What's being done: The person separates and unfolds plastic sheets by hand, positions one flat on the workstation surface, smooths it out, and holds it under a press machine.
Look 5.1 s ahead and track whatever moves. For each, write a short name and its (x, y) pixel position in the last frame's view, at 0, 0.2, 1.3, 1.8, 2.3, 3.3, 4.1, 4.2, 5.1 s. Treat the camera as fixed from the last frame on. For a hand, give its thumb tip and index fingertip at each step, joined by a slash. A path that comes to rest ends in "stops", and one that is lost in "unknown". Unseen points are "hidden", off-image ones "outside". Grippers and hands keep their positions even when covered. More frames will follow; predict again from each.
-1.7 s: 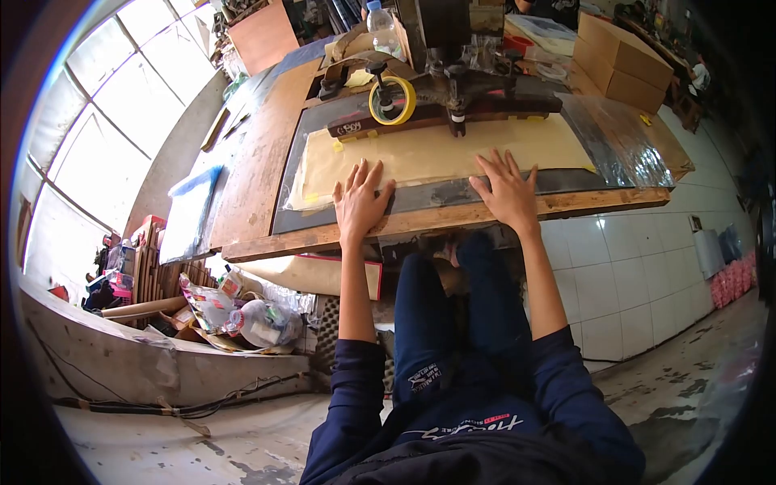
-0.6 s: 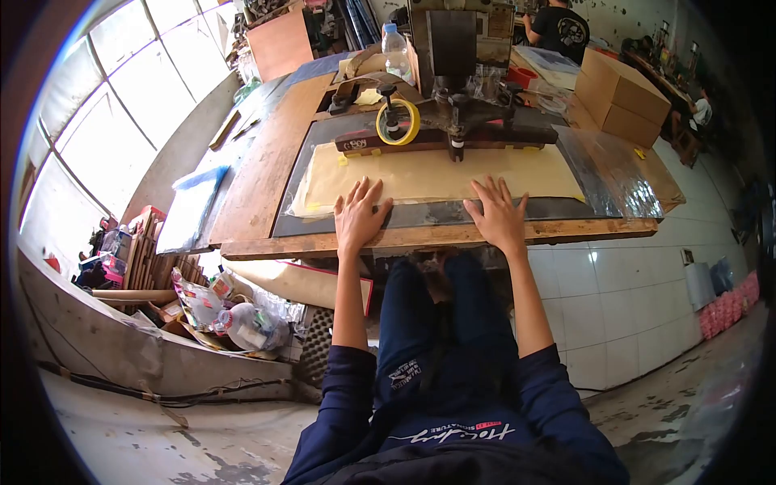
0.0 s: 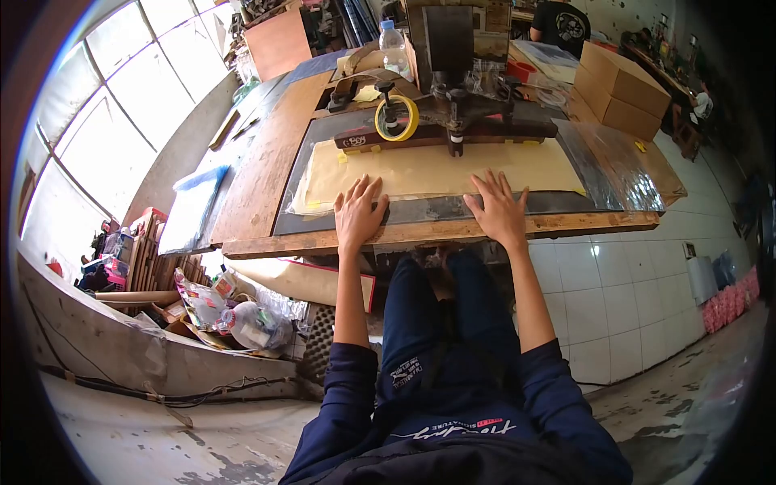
clear plastic sheet: (430, 195) (431, 196) hidden (431, 196) (431, 196) (432, 198) (433, 200) (433, 201) (445, 225)

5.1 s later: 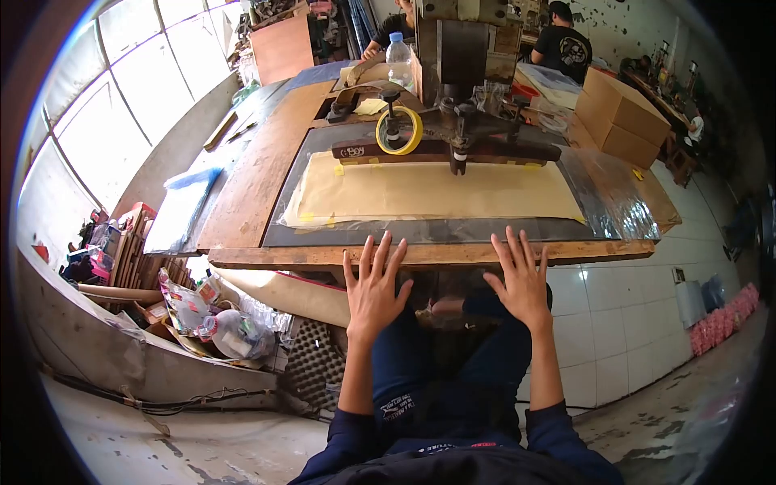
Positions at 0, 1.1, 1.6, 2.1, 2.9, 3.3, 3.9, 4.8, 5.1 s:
clear plastic sheet: (444, 249) (453, 229) (454, 229) (455, 229) (461, 234) (461, 235) (460, 233) (452, 234) (441, 236)
left hand: (409, 278)/(403, 242) (420, 207)/(417, 184) (442, 202)/(449, 189) (412, 199)/(421, 194) (472, 216)/(473, 198) (426, 216)/(428, 197) (432, 206)/(418, 180) (414, 217)/(392, 191) (390, 202)/(372, 184)
right hand: (486, 275)/(497, 238) (493, 206)/(499, 186) (494, 205)/(490, 183) (507, 201)/(506, 199) (485, 209)/(484, 209) (517, 211)/(513, 211) (504, 202)/(509, 193) (488, 221)/(498, 197) (466, 247)/(477, 218)

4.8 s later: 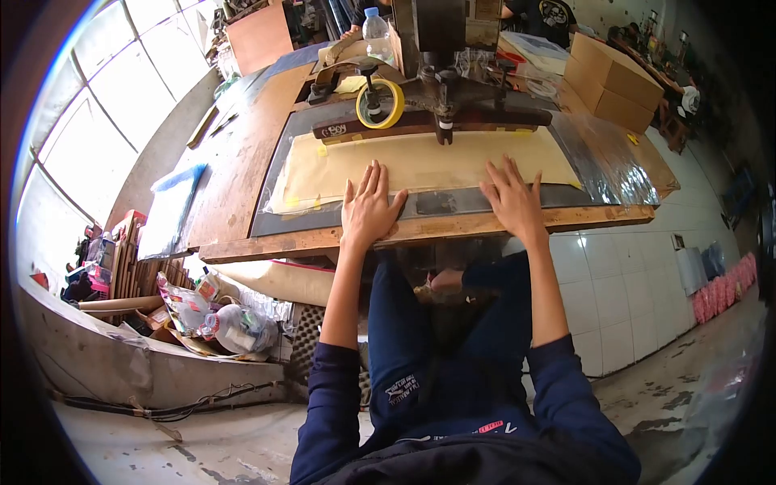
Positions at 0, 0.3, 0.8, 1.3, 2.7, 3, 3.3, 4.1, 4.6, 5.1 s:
clear plastic sheet: (444, 206) (431, 209) (425, 207) (422, 206) (427, 200) stops
left hand: (402, 192)/(378, 166) (376, 178)/(356, 162) (376, 187)/(367, 167) (375, 188)/(368, 171) stops
right hand: (480, 190)/(489, 165) (459, 218)/(468, 188) (442, 173)/(450, 148) (432, 187)/(444, 161) (430, 183)/(442, 155) unknown

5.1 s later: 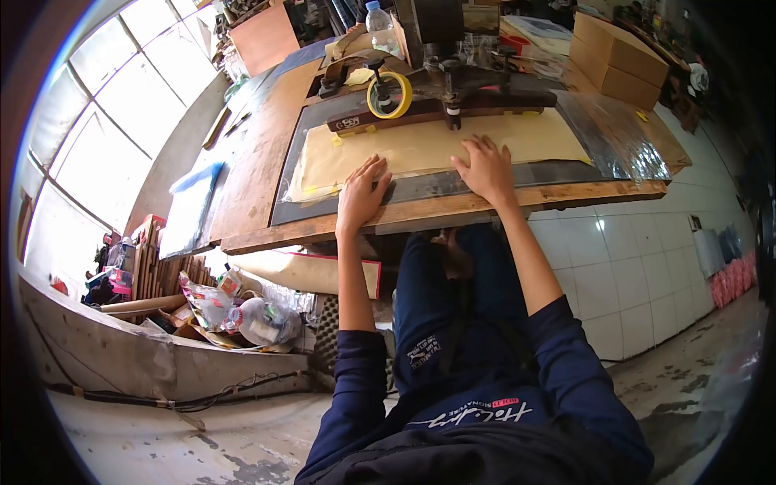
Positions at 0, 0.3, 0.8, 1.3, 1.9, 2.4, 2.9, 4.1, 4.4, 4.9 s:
clear plastic sheet: (436, 177) (437, 177) (439, 178) (437, 178) (433, 176) (435, 188) (441, 188) (446, 191) (447, 182) (403, 195)
left hand: (389, 175)/(382, 163) (387, 175)/(381, 161) (388, 175)/(381, 161) (387, 173)/(380, 159) (376, 170)/(373, 157) (374, 169)/(373, 157) (374, 168)/(373, 157) (391, 178)/(384, 155) (354, 159)/(352, 152) (285, 172)/(278, 161)
right hand: (456, 159)/(466, 143) (458, 158)/(468, 142) (456, 159)/(466, 145) (456, 159)/(466, 145) (447, 194)/(454, 160) (456, 213)/(436, 193) (467, 190)/(443, 179) (510, 154)/(509, 140) (542, 122)/(544, 130) (522, 120)/(523, 126)

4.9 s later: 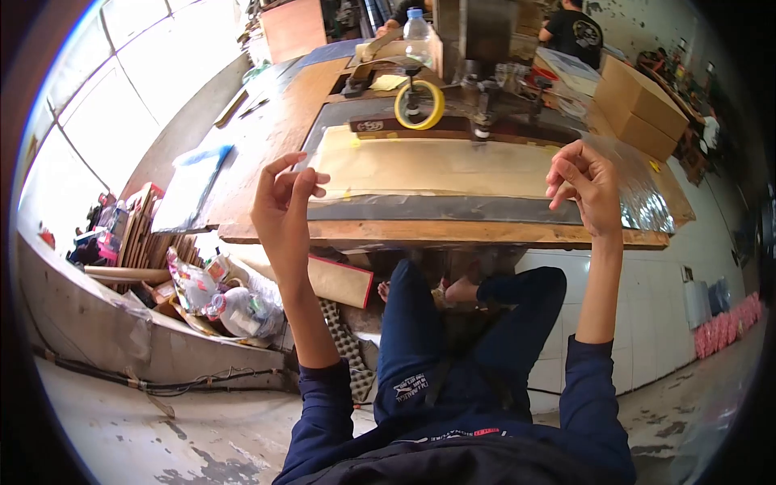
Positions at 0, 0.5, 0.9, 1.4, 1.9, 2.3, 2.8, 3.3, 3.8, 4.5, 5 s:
clear plastic sheet: (434, 216) (312, 198) (272, 201) (259, 188) (261, 182) stops
left hand: (309, 168)/(302, 154) (209, 144)/(209, 142) (243, 145)/(228, 139) (294, 168)/(276, 162) unknown
right hand: (558, 159)/(556, 166) (441, 184)/(438, 185) (439, 199)/(437, 198) (437, 201)/(435, 199) (437, 200)/(435, 198) (469, 196)/(466, 196) (586, 134)/(582, 131) stops

